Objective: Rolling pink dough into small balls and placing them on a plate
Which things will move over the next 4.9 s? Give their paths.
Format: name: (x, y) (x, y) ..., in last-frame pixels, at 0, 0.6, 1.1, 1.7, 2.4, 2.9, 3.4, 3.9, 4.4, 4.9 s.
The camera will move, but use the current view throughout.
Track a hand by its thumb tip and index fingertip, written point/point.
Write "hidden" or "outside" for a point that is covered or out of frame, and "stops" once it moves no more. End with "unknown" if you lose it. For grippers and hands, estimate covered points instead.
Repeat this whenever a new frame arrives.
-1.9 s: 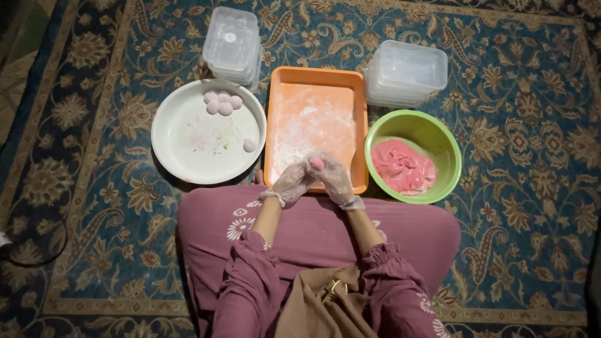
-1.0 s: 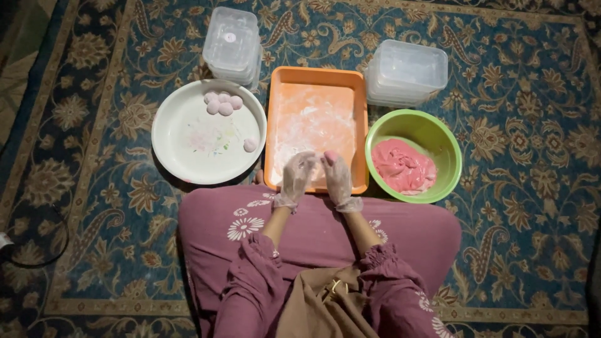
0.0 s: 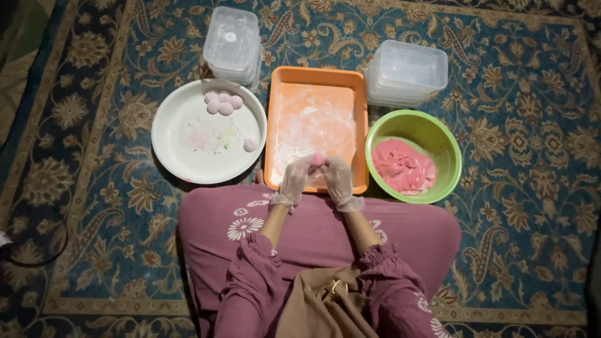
small pink dough ball: (317, 161) (314, 161) (311, 159) (298, 161) hidden hidden hidden hidden hidden hidden
left hand: (320, 166)/(323, 160) (319, 162)/(317, 155) (309, 163)/(311, 165) (302, 176)/(309, 175) (274, 188)/(276, 190) (290, 153)/(299, 156) (307, 170)/(306, 156) (289, 147)/(289, 155) (315, 167)/(310, 165) (294, 167)/(293, 166)
right hand: (314, 164)/(316, 165) (318, 161)/(316, 156) (311, 180)/(308, 166) (310, 187)/(310, 171) (287, 182)/(282, 162) (300, 166)/(300, 149) (308, 163)/(314, 141) (327, 162)/(328, 151) (324, 162)/(326, 154) (322, 161)/(327, 156)

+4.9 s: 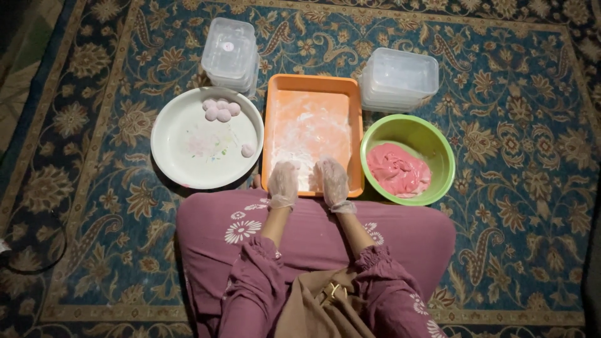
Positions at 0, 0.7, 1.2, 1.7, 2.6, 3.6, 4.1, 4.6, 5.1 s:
left hand: (292, 173)/(291, 172) (291, 174)/(291, 163) (295, 175)/(293, 175) (310, 183)/(293, 179) (294, 171)/(297, 168) (302, 171)/(296, 171) (288, 175)/(277, 164) (290, 178)/(287, 164) (294, 170)/(275, 150)
right hand: (319, 167)/(324, 161) (322, 158)/(320, 165) (323, 160)/(322, 167) (322, 160)/(321, 166) (327, 167)/(326, 171) (322, 162)/(321, 162) (288, 184)/(281, 170) (283, 183)/(286, 175) (301, 189)/(299, 179)

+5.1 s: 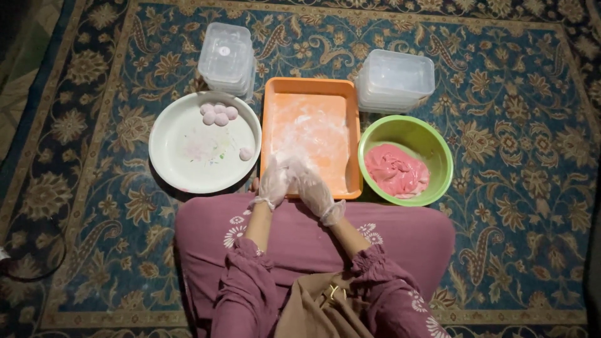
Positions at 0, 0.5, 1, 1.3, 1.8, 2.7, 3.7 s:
small pink dough ball: hidden hidden hidden hidden (253, 160) (237, 168) (237, 168)
left hand: (294, 173)/(275, 153) (294, 174)/(283, 164) (296, 171)/(284, 158) (292, 171)/(280, 156) (235, 154)/(244, 142) (276, 164)/(275, 154) (310, 180)/(310, 171)
right hand: (301, 192)/(298, 182) (282, 184)/(283, 169) (285, 182)/(286, 169) (282, 184)/(280, 170) (303, 189)/(311, 164) (347, 151)/(318, 143) (360, 151)/(328, 142)

